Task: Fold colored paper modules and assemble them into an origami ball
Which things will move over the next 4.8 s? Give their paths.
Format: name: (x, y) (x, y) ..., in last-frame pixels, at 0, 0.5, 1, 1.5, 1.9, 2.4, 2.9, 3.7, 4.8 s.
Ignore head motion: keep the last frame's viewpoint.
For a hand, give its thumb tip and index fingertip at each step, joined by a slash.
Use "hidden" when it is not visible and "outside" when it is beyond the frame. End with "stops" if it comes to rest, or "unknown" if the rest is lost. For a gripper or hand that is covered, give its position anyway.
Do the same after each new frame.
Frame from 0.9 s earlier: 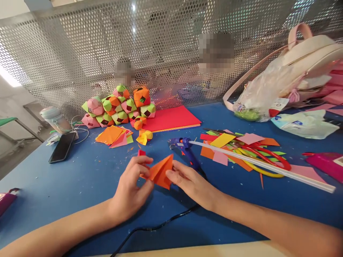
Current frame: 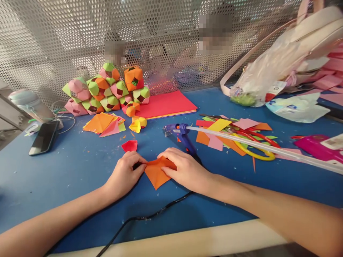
orange paper square: (159, 173) (154, 178) (156, 170) (148, 175) (161, 165) (157, 171) stops
left hand: (144, 164)/(149, 167) (141, 163)/(146, 164) (139, 162)/(143, 163) (138, 159)/(143, 160) (141, 165)/(145, 166) (138, 161)/(145, 163) stops
right hand: (165, 164)/(158, 161) (163, 172)/(159, 178) (160, 160)/(157, 159) (162, 172)/(149, 173) (163, 156)/(158, 152) (164, 167)/(160, 171) (165, 170)/(162, 174) (164, 172)/(165, 175) (164, 175)/(163, 179)

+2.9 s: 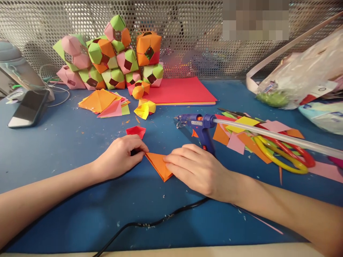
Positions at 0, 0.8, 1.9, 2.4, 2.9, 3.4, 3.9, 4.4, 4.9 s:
left hand: (141, 151)/(148, 155) (139, 152)/(148, 155) (139, 153)/(147, 155) (139, 153)/(147, 155) (139, 152)/(147, 154) (159, 190)/(166, 180) (155, 181)/(154, 168) (154, 165)/(145, 166) (161, 168)/(150, 164)
right hand: (176, 168)/(169, 171) (173, 170)/(172, 173) (174, 174)/(170, 177) (174, 176)/(169, 176) (176, 176)/(170, 177) (175, 182)/(165, 178) (176, 184)/(165, 178) (179, 181)/(169, 177) (183, 183)/(169, 180)

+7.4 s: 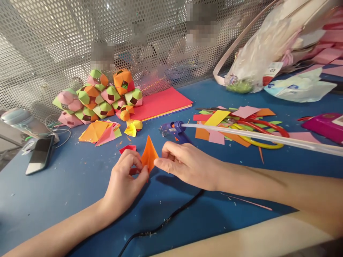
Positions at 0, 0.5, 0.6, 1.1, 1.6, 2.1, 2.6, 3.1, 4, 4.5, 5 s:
orange paper square: (149, 156) (157, 170) (158, 171) (158, 178) stops
left hand: (145, 167)/(141, 174) (142, 166)/(142, 158) (142, 170)/(145, 161) (141, 173)/(148, 165) (139, 174)/(147, 166) (140, 174)/(148, 169) (140, 174)/(148, 169) (140, 174)/(148, 168) (137, 173)/(147, 168) (134, 175)/(145, 172) (156, 191)/(156, 188)
right hand: (155, 161)/(169, 162) (172, 165)/(176, 167) (171, 166)/(170, 166) (169, 168)/(154, 167) (166, 175)/(167, 181) (167, 173)/(172, 182) (165, 178)/(171, 183) (168, 180)/(171, 184) (174, 189)/(171, 188) stops

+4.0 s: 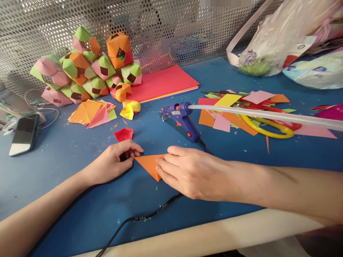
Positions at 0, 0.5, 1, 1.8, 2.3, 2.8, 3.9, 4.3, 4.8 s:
orange paper square: (152, 165) (151, 166) (153, 166) (156, 165) (155, 165) (139, 142) (142, 151) (150, 163) (147, 156)
left hand: (131, 159)/(142, 154) (127, 161)/(140, 158) (151, 177)/(150, 174) (141, 169)/(136, 163) (143, 158)/(148, 157) (135, 142)/(132, 141) (142, 151)/(142, 138) (134, 143)/(141, 141) (143, 151)/(140, 141)
right hand: (170, 176)/(167, 174) (169, 175)/(166, 174) (171, 174)/(167, 174) (192, 165)/(183, 166) (188, 155)/(187, 161) (149, 145)/(157, 149) (151, 144)/(157, 148) (155, 151)/(151, 154) (153, 143)/(154, 144)

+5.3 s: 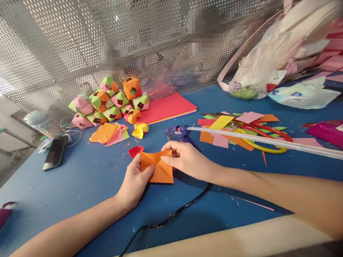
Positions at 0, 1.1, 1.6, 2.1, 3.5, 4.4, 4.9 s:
orange paper square: (159, 168) (161, 174) (164, 178) (161, 177) stops
left hand: (156, 165)/(155, 158) (156, 164)/(160, 160) (161, 169)/(164, 175) (160, 167)/(163, 168) (159, 166)/(160, 168) stops
right hand: (163, 158)/(163, 157) (161, 160)/(168, 158) (160, 161)/(163, 165) (161, 169)/(161, 167) (164, 165)/(161, 170) (167, 168)/(160, 172) (163, 165)/(162, 169)

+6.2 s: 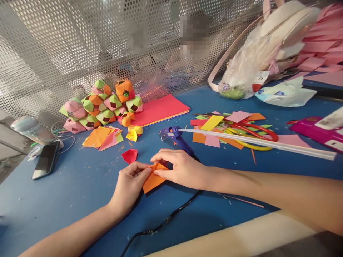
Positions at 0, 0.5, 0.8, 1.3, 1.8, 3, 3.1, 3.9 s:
orange paper square: (154, 179) (153, 181) (153, 181) (153, 182) (155, 183) (150, 173) (151, 175) (154, 178)
left hand: (153, 169)/(154, 169) (153, 169)/(157, 164) (154, 170)/(157, 168) (153, 172)/(156, 171) (154, 173)/(157, 174) (146, 177)/(141, 181) (146, 177)/(142, 182) (151, 168)/(147, 169)
right hand: (157, 169)/(154, 167) (158, 166)/(156, 170) (158, 166)/(156, 172) (158, 166)/(156, 172) (156, 168)/(157, 171) (161, 173)/(163, 177) (160, 172)/(161, 176) (157, 166)/(155, 170)

